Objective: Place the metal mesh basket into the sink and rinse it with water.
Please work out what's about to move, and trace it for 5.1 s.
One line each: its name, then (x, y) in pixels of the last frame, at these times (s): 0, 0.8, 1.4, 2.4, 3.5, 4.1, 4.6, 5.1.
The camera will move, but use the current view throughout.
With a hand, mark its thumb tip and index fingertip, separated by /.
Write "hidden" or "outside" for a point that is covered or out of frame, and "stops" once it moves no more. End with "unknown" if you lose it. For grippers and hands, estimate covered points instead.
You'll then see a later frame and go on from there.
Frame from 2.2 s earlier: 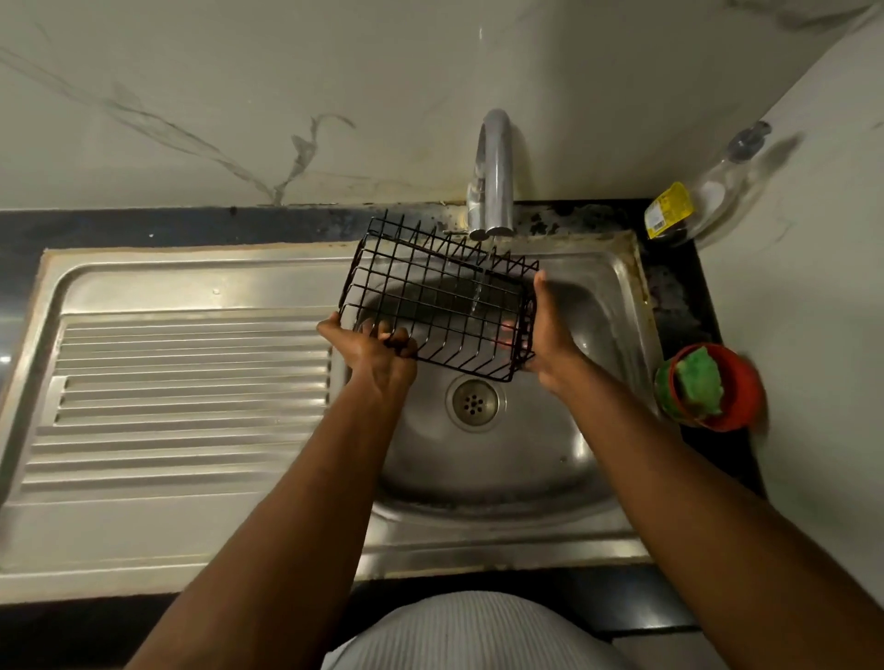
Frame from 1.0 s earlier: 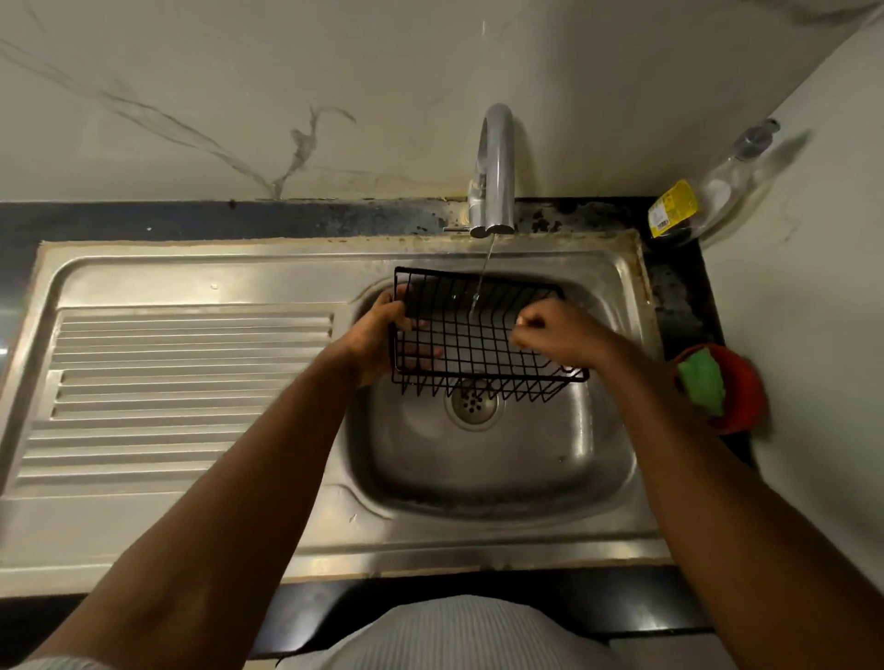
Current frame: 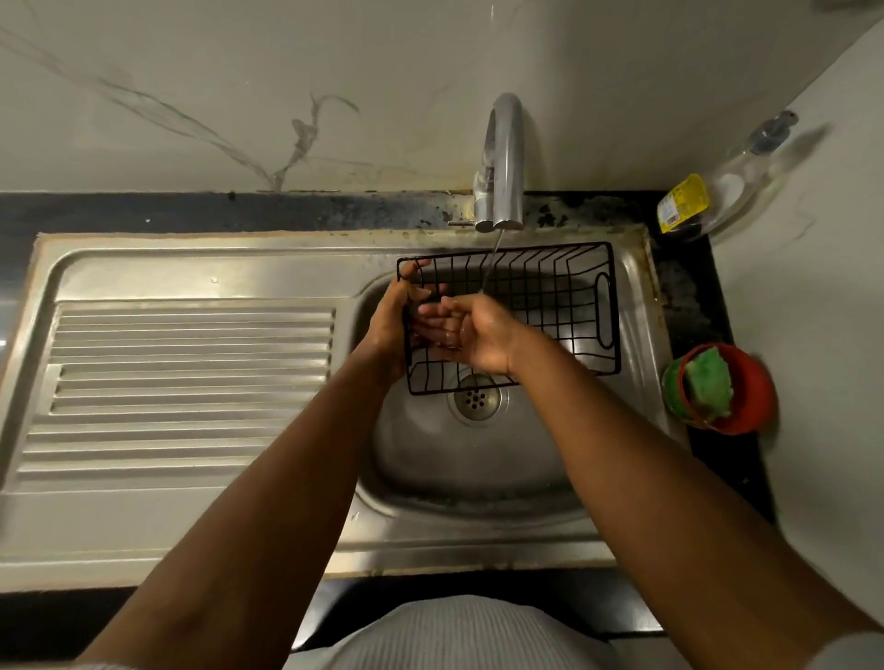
black wire mesh basket: (508, 316) (503, 317) (532, 351) (480, 340) (482, 360) stops
chrome faucet handle: (463, 224) (463, 224) (463, 224) (463, 224) (463, 224) (466, 224) (479, 223) (485, 225)
left hand: (419, 290)/(450, 278) (409, 278)/(439, 283) (443, 303)/(460, 325) (404, 304)/(415, 313) (405, 332)/(410, 339) (411, 313)/(413, 323) (408, 311)/(412, 325) (427, 325)/(425, 338)
right hand: (444, 309)/(418, 322) (457, 318)/(438, 344) (454, 341)/(446, 344) (555, 320)/(559, 308) (544, 339)/(557, 325) (462, 248)/(454, 220) (490, 231)/(488, 206) (528, 264)/(526, 252)

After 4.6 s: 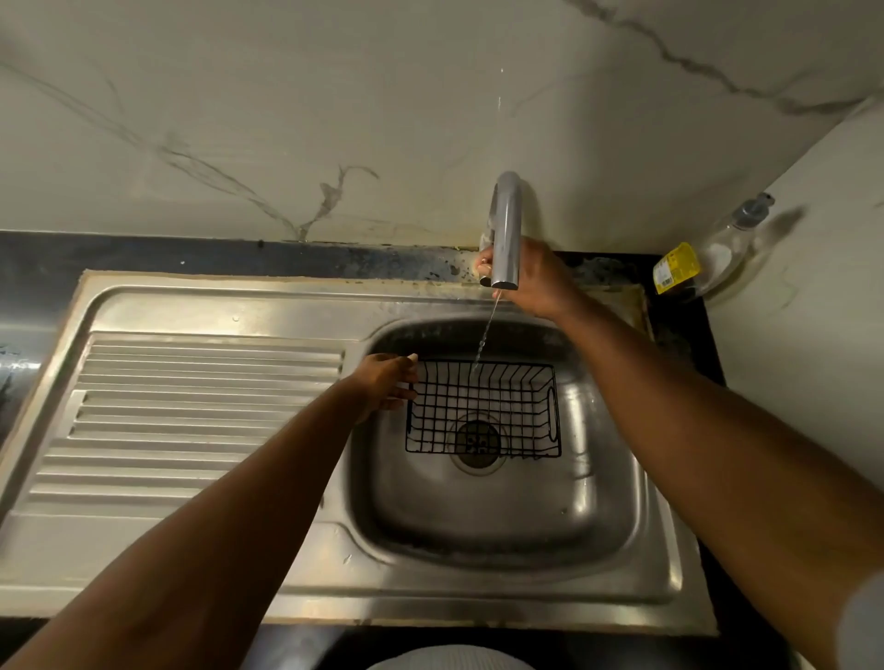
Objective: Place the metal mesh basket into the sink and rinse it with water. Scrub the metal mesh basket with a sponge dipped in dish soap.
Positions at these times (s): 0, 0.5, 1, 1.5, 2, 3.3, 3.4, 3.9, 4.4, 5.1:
black wire mesh basket: (483, 409) (483, 409) (483, 409) (483, 409) (483, 409) (483, 409) (483, 409) (487, 408) (505, 423) (480, 411)
green sponge: (703, 438) (703, 438) (703, 436) (703, 435) (709, 439) (729, 418) (720, 425) (734, 383) (561, 364) (526, 335)
left hand: (414, 356)/(417, 370) (430, 370)/(429, 383) (546, 397)/(541, 409) (602, 436)/(588, 445) (584, 426)/(571, 439) (558, 435)/(539, 443) (540, 445)/(524, 441) (502, 448)/(503, 448) (506, 372)/(509, 375) (480, 350)/(486, 369)
right hand: (493, 286)/(492, 263) (528, 318)/(526, 307) (677, 416)/(675, 405) (680, 449)/(703, 414) (722, 441)/(725, 422) (711, 424)/(731, 412) (699, 429)/(724, 414) (727, 397)/(724, 359) (569, 375)/(558, 351) (524, 344)/(528, 321)

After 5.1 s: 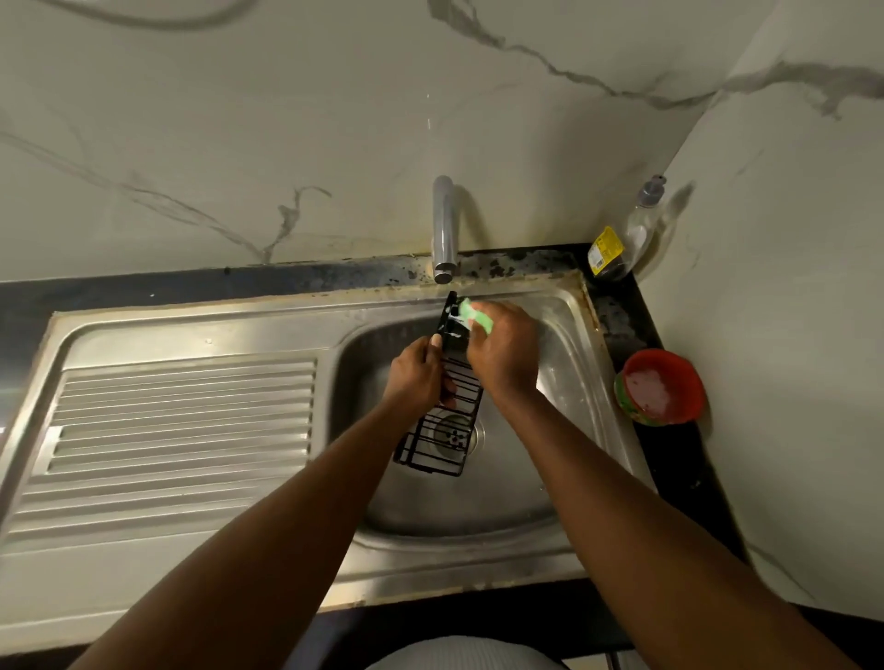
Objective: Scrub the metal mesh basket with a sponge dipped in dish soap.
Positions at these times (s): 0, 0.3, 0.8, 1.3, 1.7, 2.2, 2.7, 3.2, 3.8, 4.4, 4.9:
black wire mesh basket: (445, 390) (447, 393) (436, 391) (420, 406) (424, 411) (426, 410) (426, 399) (427, 400) (431, 409) (452, 407) (463, 416)
green sponge: (477, 316) (462, 318) (460, 349) (421, 380) (408, 390) (418, 417) (467, 390) (472, 391) (504, 432) (513, 375) (454, 365)
left hand: (438, 336)/(447, 354) (437, 345)/(449, 363) (403, 351)/(423, 360) (406, 387)/(422, 390) (401, 392)/(415, 393) (404, 386)/(415, 396) (407, 385)/(415, 390) (406, 386)/(415, 392) (434, 390)/(441, 412) (493, 396)/(491, 411) (427, 336)/(466, 367)
right hand: (476, 326)/(478, 305) (460, 325)/(464, 305) (457, 355)/(457, 339) (428, 382)/(417, 367) (411, 395)/(403, 385) (428, 430)/(415, 427) (476, 398)/(465, 384) (485, 399)/(469, 388) (508, 445)/(500, 432) (512, 383)/(515, 364) (447, 364)/(439, 347)

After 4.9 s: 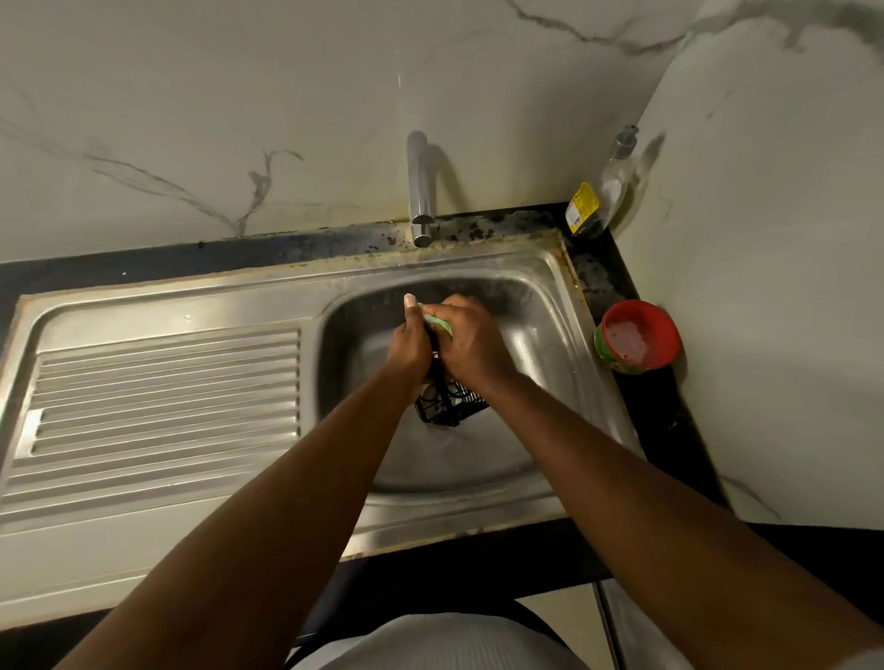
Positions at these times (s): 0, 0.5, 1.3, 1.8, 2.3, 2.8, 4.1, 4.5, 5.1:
black wire mesh basket: (449, 373) (434, 361) (409, 359) (409, 367) (406, 360) (392, 362) (424, 407) (417, 406) (417, 408)
green sponge: (438, 325) (429, 335) (448, 332) (430, 333) (417, 345) (441, 331) (374, 353) (390, 353) (406, 385)
left hand: (409, 297)/(450, 326) (397, 284)/(418, 321) (405, 312)/(418, 346) (391, 311)/(396, 340) (380, 298)/(386, 327) (371, 281)/(386, 319) (357, 357)/(373, 365) (362, 351)/(376, 364) (363, 353)/(377, 365)
right hand: (430, 323)/(422, 308) (432, 345)/(418, 335) (449, 335)/(442, 323) (432, 332)/(423, 322) (432, 353)/(421, 342) (444, 342)/(443, 329) (377, 364)/(373, 351) (398, 364)/(390, 348) (422, 402)/(402, 387)

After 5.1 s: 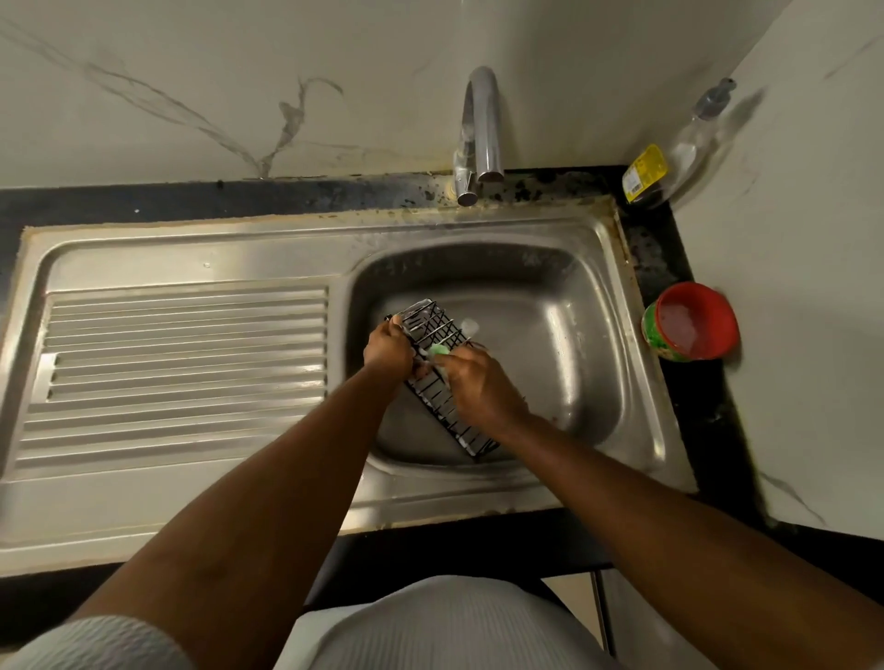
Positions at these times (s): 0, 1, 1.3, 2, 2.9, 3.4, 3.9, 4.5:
black wire mesh basket: (446, 378) (453, 379) (463, 379) (459, 367) (457, 359) (463, 352) (460, 342) (450, 316)
green sponge: (439, 355) (479, 387) (505, 364) (473, 346) (520, 326) (500, 302) (494, 291) (503, 300)
left hand: (394, 318)/(407, 330) (401, 322)/(409, 328) (451, 335)/(463, 371) (472, 355)/(489, 372) (441, 316)/(458, 335) (422, 316)/(445, 313) (421, 258)/(442, 295) (408, 237)/(435, 271)
right hand: (456, 375)/(435, 357) (504, 399)/(483, 380) (515, 382)/(508, 358) (483, 355)/(478, 335) (531, 345)/(527, 320) (518, 318)/(509, 297) (501, 309)/(499, 285) (516, 319)/(515, 294)

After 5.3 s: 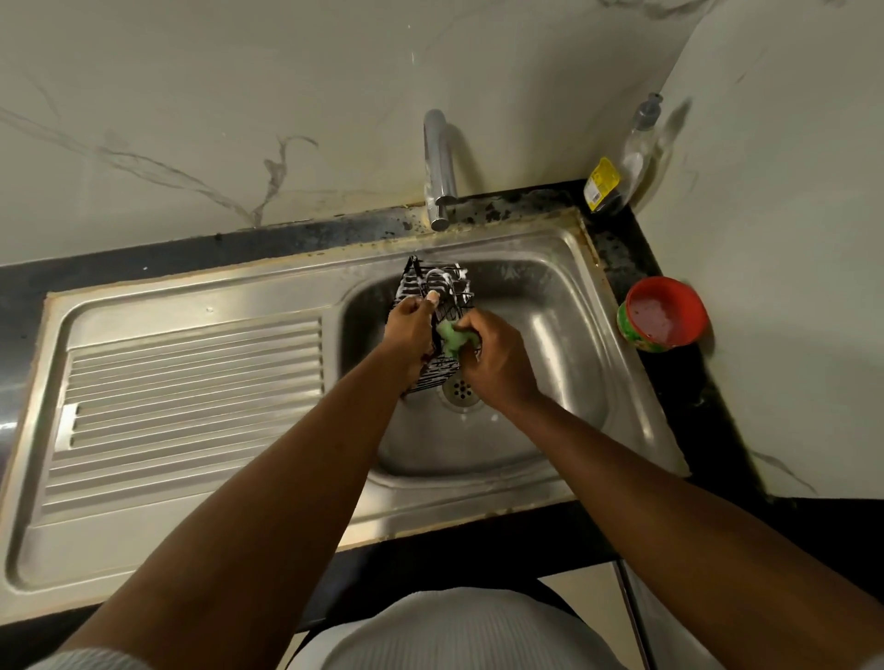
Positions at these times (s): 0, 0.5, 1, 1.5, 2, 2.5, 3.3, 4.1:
black wire mesh basket: (434, 325) (421, 338) (399, 350) (405, 363) (431, 360) (436, 355) (437, 360) (438, 364)
green sponge: (454, 337) (461, 309) (457, 310) (431, 334) (484, 320) (386, 344) (371, 341) (408, 383)
left hand: (433, 292)/(442, 310) (384, 296)/(404, 312) (339, 320)/(359, 343) (359, 322)/(363, 367) (362, 335)/(360, 377) (360, 339)/(375, 380) (370, 356)/(377, 383) (370, 364)/(371, 381)
right hand: (465, 347)/(461, 335) (464, 327)/(466, 309) (460, 324)/(460, 295) (424, 335)/(430, 342) (484, 332)/(482, 314) (404, 346)/(382, 337) (385, 346)/(363, 338) (419, 387)/(401, 376)

